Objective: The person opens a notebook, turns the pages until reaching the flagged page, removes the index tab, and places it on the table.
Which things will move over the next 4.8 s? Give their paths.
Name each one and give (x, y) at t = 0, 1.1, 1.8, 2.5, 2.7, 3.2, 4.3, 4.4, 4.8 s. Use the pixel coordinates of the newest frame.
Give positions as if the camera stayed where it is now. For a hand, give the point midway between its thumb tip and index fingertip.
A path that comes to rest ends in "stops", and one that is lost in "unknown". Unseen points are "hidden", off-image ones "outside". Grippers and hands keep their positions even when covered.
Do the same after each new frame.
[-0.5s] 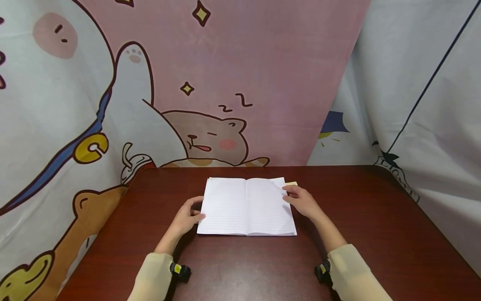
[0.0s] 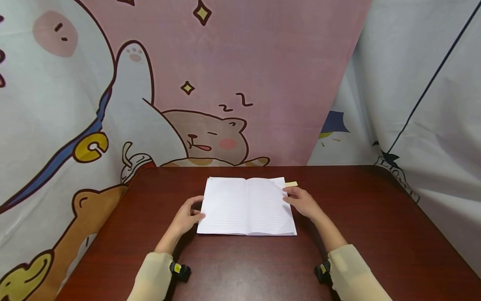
right hand: (289, 195) (291, 197) (292, 194) (287, 188) (284, 187) (276, 187) (262, 178) (260, 181) (252, 194)

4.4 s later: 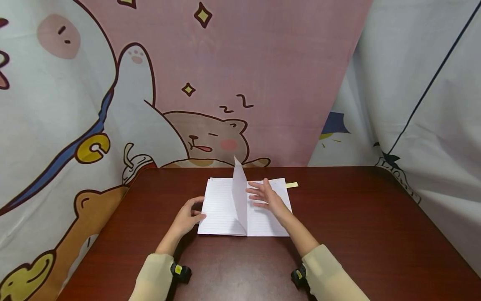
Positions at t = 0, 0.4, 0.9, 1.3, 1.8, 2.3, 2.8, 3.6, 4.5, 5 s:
right hand: (261, 181) (252, 195) (247, 208) (246, 212) (249, 208) (262, 196) (276, 190) (289, 191) stops

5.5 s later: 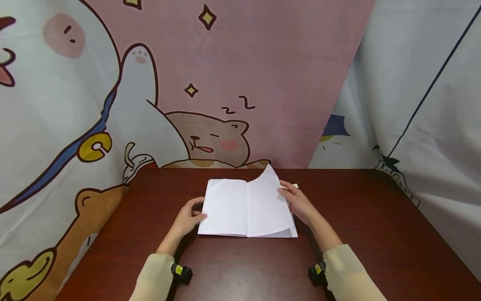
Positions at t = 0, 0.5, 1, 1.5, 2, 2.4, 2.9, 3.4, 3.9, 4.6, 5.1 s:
right hand: (283, 186) (273, 186) (259, 195) (253, 205) (249, 210) (254, 204) (290, 193) (291, 197) (290, 194) (284, 190) (268, 196)

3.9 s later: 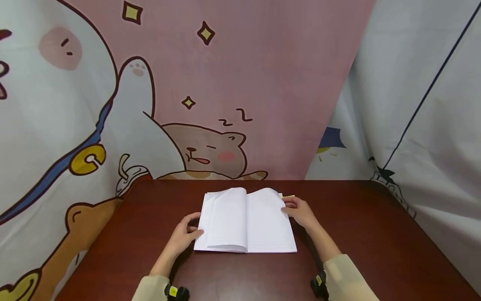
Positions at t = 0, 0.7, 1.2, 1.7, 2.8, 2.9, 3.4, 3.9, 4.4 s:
left hand: (207, 224) (207, 222) (206, 222) (206, 220) (207, 223) (207, 224) (208, 224) (238, 222) (241, 228)
right hand: (288, 205) (282, 201) (266, 208) unknown

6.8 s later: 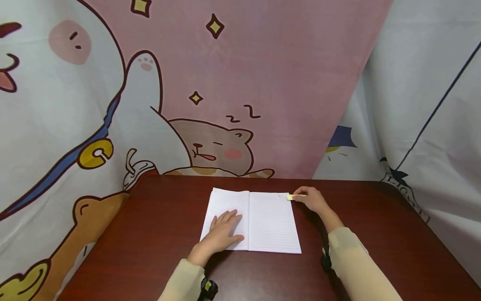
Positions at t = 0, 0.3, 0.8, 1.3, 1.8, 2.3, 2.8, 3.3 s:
yellow index tab: (297, 196) (304, 198) (307, 201) (305, 203) (305, 203) (306, 203) (309, 204) (310, 204)
right hand: (299, 197) (307, 199) (310, 203) (311, 202) (309, 203) (312, 203) (321, 205) unknown

